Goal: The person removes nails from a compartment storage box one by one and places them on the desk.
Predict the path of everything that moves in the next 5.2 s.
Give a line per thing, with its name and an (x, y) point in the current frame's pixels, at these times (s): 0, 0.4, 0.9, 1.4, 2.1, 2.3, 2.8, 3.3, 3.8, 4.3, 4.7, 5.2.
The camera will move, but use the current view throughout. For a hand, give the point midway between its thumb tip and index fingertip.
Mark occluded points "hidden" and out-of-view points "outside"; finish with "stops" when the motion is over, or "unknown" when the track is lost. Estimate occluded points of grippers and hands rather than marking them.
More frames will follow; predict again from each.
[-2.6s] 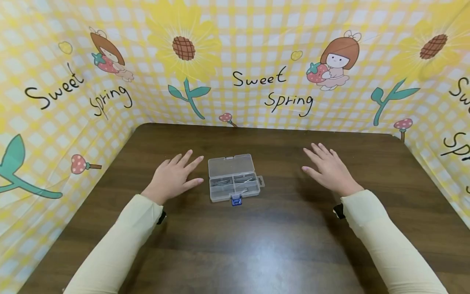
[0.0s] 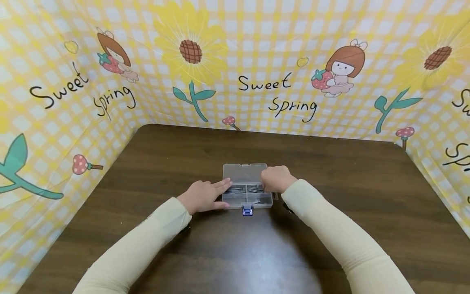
thin metal nail: hidden hidden hidden (271, 179) (301, 176) (303, 177) (301, 183) (299, 186) (300, 187) (300, 187) hidden hidden
right hand: (260, 187) (261, 185) (263, 187) (271, 181) (301, 179) (303, 181) (301, 186) (301, 190) (301, 191) (296, 189) (267, 183) (253, 192)

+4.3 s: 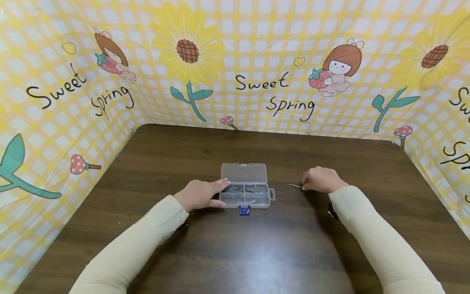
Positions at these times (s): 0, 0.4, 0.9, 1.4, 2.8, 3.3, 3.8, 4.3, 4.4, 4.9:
thin metal nail: hidden hidden hidden hidden hidden (262, 184) (285, 183) (298, 184) stops
right hand: (294, 188) (264, 182) (250, 191) (252, 190) (252, 185) (260, 182) (284, 181) (299, 181) (299, 182) (296, 187)

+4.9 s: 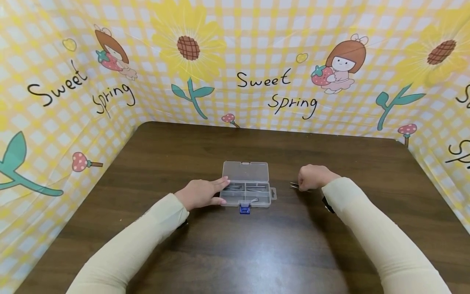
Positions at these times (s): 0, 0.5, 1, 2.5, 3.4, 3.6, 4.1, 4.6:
right hand: (298, 185) (297, 186) (296, 186) (250, 184) stops

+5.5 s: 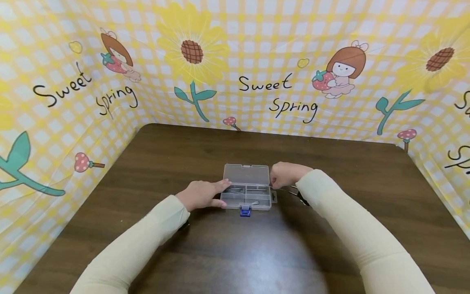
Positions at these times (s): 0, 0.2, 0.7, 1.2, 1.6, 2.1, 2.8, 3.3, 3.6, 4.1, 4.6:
thin metal nail: (270, 186) (283, 187) (299, 187) (298, 190) stops
right hand: (270, 183) (280, 183) (296, 187) (296, 188) (295, 192) (294, 195) (294, 196) (291, 192) (277, 190) (262, 184) (251, 187)

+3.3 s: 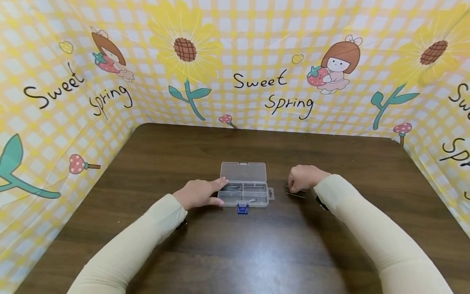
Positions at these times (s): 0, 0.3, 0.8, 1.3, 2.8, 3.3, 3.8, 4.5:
right hand: (288, 189) (274, 187) (259, 182) (248, 185) (245, 190) (245, 189) (248, 186) (276, 183)

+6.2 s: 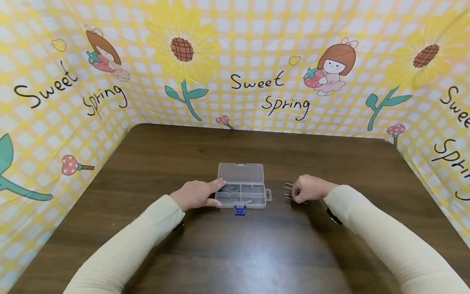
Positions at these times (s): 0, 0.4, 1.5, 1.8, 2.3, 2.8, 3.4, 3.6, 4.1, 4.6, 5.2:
thin metal nail: hidden hidden hidden hidden hidden hidden hidden hidden hidden (256, 197) (278, 189)
right hand: (290, 199) (288, 200) (285, 200) (280, 200) (253, 194) (245, 202) (249, 202) (249, 202) (249, 201) (251, 199) (274, 189)

